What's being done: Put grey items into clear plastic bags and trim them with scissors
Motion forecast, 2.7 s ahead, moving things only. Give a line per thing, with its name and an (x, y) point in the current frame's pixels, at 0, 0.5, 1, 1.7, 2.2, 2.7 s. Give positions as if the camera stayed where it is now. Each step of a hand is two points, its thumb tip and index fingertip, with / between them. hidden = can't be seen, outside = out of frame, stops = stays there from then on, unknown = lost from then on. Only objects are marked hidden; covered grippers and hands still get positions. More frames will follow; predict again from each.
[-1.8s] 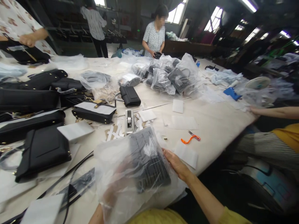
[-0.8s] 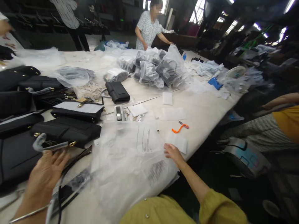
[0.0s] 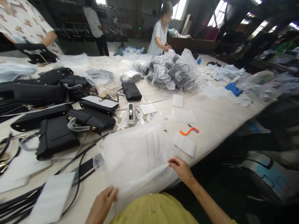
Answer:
clear printed plastic bag: (138, 161) (134, 162) (142, 156) (141, 161) (140, 148) (139, 136)
left hand: (116, 186)/(113, 198) (158, 149)/(160, 138) (155, 149)/(157, 137) (133, 191)/(139, 178) unknown
right hand: (169, 162)/(169, 161) (167, 164)/(163, 167) (161, 158)/(159, 149) (157, 167)/(159, 154) unknown

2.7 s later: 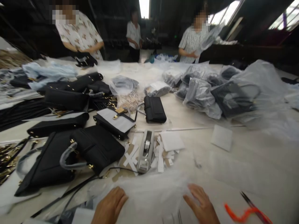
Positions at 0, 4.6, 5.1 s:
black handbag with wrapped handle: hidden (197, 98) (194, 104)
clear printed plastic bag: hidden (202, 98) (196, 99)
right hand: (181, 190)/(182, 184) (201, 99)/(192, 100) (194, 105)/(195, 105)

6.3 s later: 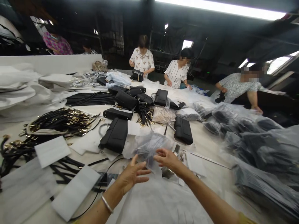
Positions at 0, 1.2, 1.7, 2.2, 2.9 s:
black handbag with wrapped handle: (149, 151) (142, 120) (140, 137) stops
clear printed plastic bag: (149, 148) (151, 112) (165, 126) outside outside
left hand: (144, 160)/(138, 156) (141, 84)/(142, 90) (191, 187)/(196, 176) (159, 211)/(155, 186) outside
right hand: (155, 157)/(157, 152) (177, 92)/(180, 97) (207, 124)/(194, 124) outside outside

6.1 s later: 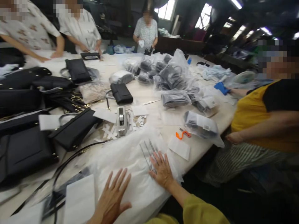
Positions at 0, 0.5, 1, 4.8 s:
clear printed plastic bag: (133, 168) (132, 176) (133, 152) (114, 190)
grey item in clear plastic bag: (176, 99) (176, 99) (176, 99) (167, 110)
orange-handled scissors: (183, 134) (183, 134) (183, 134) (183, 98)
left hand: (130, 206)/(133, 178) outside/(132, 221) (125, 172)/(129, 161) (137, 138)/(143, 130)
right hand: (151, 171)/(150, 158) (152, 171)/(150, 160) (151, 163)/(148, 153) (172, 89)/(174, 92)

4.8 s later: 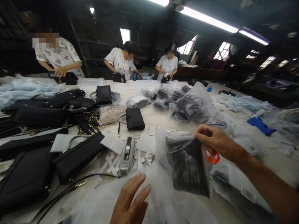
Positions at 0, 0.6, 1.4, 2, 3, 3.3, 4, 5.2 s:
grey item in clear plastic bag: (186, 164) outside outside outside outside outside outside outside
orange-handled scissors: (213, 156) (177, 212) outside outside outside outside outside hidden
left hand: (139, 201)/(149, 190) (127, 213)/(127, 200) outside outside/(123, 220) outside outside outside outside
right hand: (194, 136)/(197, 137) (150, 177)/(151, 166) outside outside outside outside outside outside

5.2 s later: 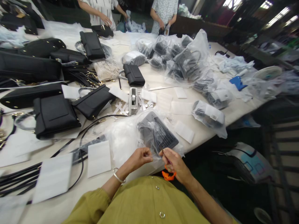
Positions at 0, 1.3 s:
orange-handled scissors: (168, 172) (188, 113)
left hand: (152, 160)/(150, 160) (131, 144)/(132, 144)
right hand: (165, 149)/(161, 154) (161, 124)/(160, 124)

